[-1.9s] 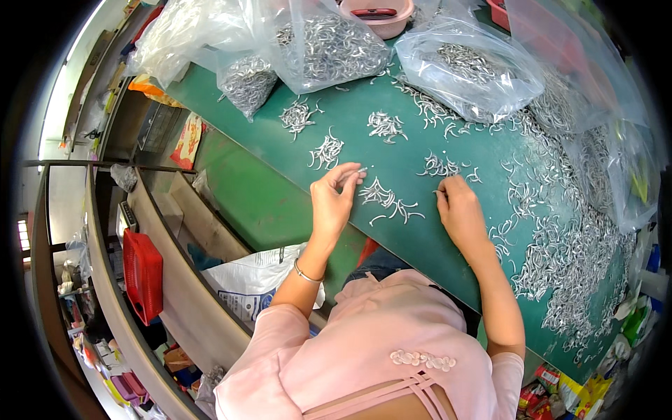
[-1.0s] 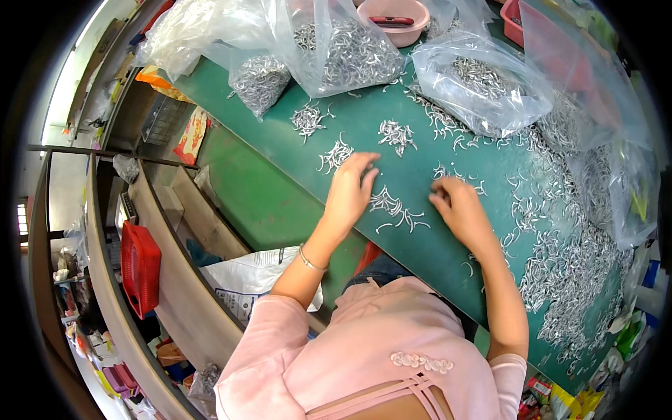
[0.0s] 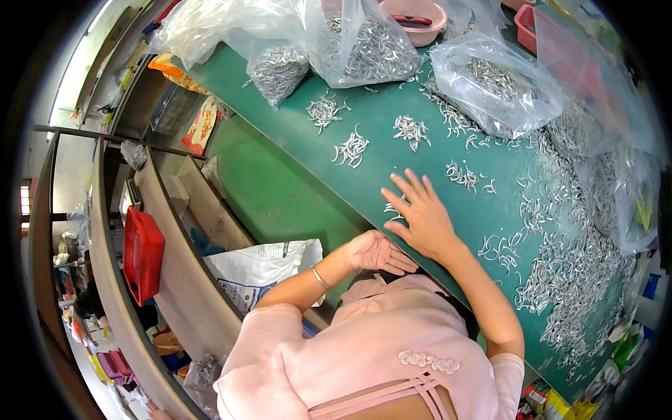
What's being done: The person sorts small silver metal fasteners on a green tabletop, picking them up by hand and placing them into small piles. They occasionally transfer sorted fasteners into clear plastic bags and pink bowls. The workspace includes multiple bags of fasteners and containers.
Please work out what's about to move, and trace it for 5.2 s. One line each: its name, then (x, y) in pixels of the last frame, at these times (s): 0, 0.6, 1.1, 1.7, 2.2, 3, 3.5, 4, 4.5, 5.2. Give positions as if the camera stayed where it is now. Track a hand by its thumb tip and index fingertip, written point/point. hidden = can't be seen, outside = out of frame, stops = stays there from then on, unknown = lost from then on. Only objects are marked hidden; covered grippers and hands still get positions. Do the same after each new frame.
bunch of long curved silver fasteners: (396, 208) (389, 246) (384, 271) (440, 212) hidden hidden hidden hidden hidden hidden
bunch of curved silver fasteners: (352, 148) (352, 148) (352, 148) (352, 148) (352, 148) (352, 148) (352, 148) (352, 148) (354, 149) (361, 174)
left hand: (392, 223)/(415, 253) (396, 233)/(408, 245) (398, 260)/(395, 274) (441, 188)/(459, 190) (615, 63)/(613, 73) (594, 93)/(585, 81) (570, 127)/(580, 125) (511, 185)/(525, 178) (361, 165)/(346, 141) (326, 195)/(311, 182)
right hand: (389, 228)/(387, 194) (380, 282)/(369, 260) (455, 261)/(456, 251) (487, 264)/(490, 255) (498, 264)/(500, 258) (499, 260)/(502, 254) (496, 259)/(499, 254) (502, 259)/(504, 251) (489, 247)/(490, 239) (373, 178)/(375, 153)

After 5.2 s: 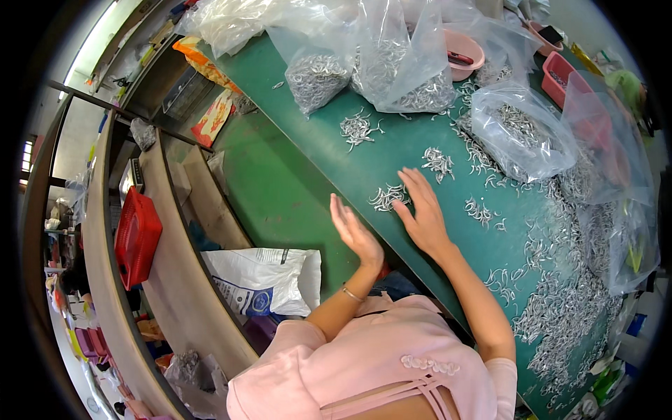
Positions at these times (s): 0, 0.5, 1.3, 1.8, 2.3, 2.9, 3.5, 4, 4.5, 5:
bunch of curved silver fasteners: (390, 197) hidden hidden hidden (478, 249) (474, 245) (478, 248) (475, 245) (476, 247) (625, 262)
left hand: (349, 211)/(334, 196) (352, 220)/(343, 201) (443, 212)/(454, 212) (486, 228)/(479, 235) (486, 226)/(475, 237) (483, 224)/(472, 236) (485, 226)/(474, 240) (483, 224)/(472, 237) (484, 222)/(472, 236) (637, 241)/(631, 254)
right hand: (398, 203)/(403, 178) (361, 229)/(353, 218) (454, 237)/(455, 225) (521, 218)/(531, 198) (587, 209)/(582, 200) (588, 232)/(586, 219) (583, 161)/(581, 159) (583, 151)/(581, 145) (596, 190)/(600, 173) (599, 273)/(613, 258)

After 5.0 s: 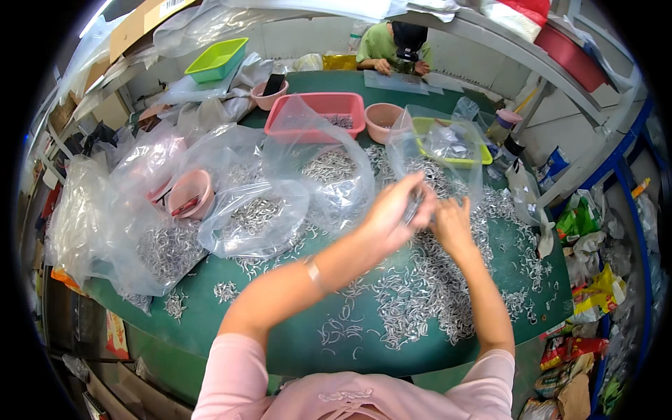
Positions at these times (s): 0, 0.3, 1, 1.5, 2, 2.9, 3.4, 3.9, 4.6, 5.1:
clear plastic bag of fasteners: (436, 168) (428, 169) (421, 187) stops
left hand: (413, 172)/(416, 190) (423, 135)/(428, 140) (418, 157)/(425, 139) (327, 344)/(325, 325) (335, 349)/(334, 331) (284, 317)/(274, 295) (293, 310)/(288, 291) (300, 308)/(295, 298) (226, 339)/(224, 332) (259, 343)/(253, 332)
right hand: (431, 221)/(431, 197) (438, 210)/(431, 205) (469, 180)/(477, 162) (359, 353)/(354, 333) (348, 321)/(346, 314) (303, 293)/(303, 287) (316, 292)/(315, 288) (323, 301)/(322, 298) (323, 320)/(317, 296) (341, 343)/(337, 332)

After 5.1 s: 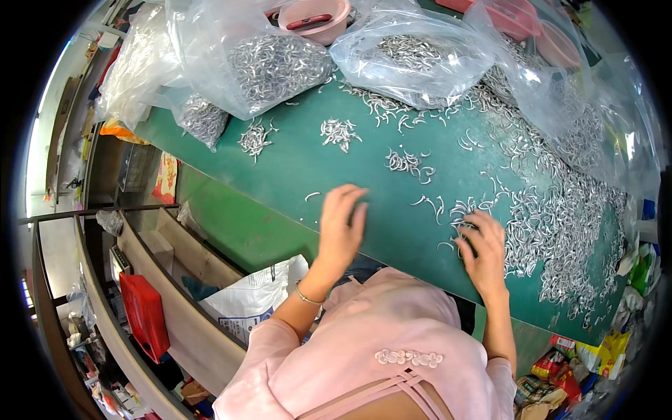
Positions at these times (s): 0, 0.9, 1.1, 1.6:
loose cluster of silver fasteners: (467, 212) (470, 218) (470, 214) (494, 218)
left hand: (364, 206)/(364, 191) (407, 222)/(410, 206) (396, 213)/(399, 203) (399, 219)/(402, 213)
right hand: (457, 243)/(460, 228) (487, 219)/(489, 210) (450, 238)/(457, 217) (490, 237)/(496, 226)

